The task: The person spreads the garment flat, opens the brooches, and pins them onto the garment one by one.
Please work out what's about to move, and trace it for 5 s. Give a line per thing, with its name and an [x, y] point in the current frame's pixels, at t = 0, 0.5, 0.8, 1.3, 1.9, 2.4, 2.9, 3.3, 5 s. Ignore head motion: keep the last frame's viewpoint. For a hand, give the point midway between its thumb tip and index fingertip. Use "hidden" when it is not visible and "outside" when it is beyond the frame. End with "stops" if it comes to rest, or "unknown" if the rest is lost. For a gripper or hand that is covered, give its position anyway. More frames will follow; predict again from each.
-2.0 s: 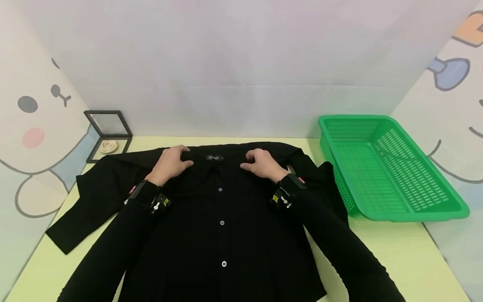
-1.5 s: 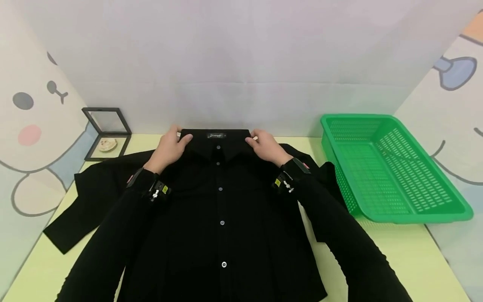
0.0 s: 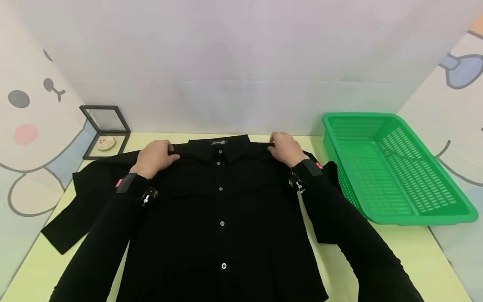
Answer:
left hand: [181, 158] [202, 163] [163, 162] [99, 192] [65, 213] [142, 189] [134, 181] [154, 176] [173, 175]

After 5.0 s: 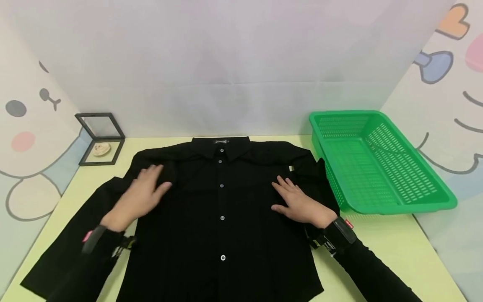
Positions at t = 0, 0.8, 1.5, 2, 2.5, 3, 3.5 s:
left hand: [167, 176] [115, 202] [169, 158] [169, 158] [179, 160] [159, 179] unknown

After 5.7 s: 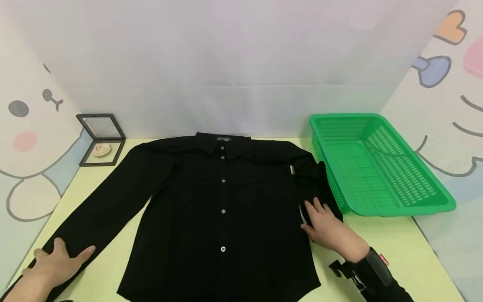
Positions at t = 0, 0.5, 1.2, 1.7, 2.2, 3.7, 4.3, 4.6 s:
right hand: [306, 213] [337, 242] [302, 194] [312, 174] [281, 170] [297, 165] [293, 145] [293, 149]

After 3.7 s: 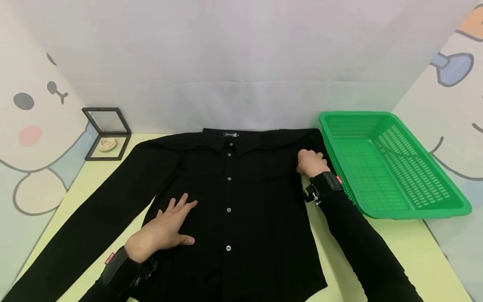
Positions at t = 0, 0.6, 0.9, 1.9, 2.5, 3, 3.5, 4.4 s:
right hand: [305, 164] [302, 144] [302, 148] [285, 163] [352, 237] [330, 220] [277, 163] [291, 155]

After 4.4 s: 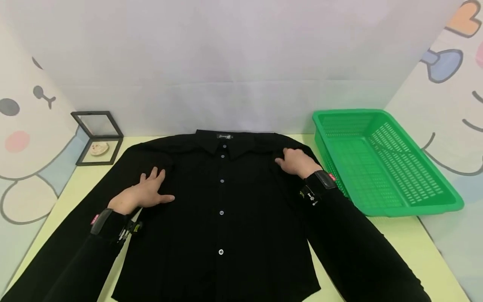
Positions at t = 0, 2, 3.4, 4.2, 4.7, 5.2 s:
left hand: [174, 182] [149, 213] [186, 179] [195, 197] unknown
right hand: [286, 154] [295, 198] unknown

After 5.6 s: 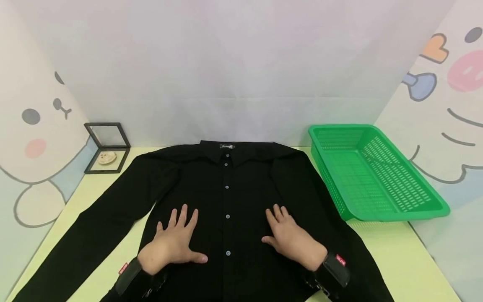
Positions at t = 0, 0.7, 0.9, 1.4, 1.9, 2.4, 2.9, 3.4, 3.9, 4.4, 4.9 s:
left hand: [207, 233] [187, 253] [183, 259] [167, 271] unknown
right hand: [266, 225] [268, 244] [271, 252] [291, 265] [319, 279] [321, 266] [316, 279] [302, 250] [268, 185] [269, 166] [276, 157]

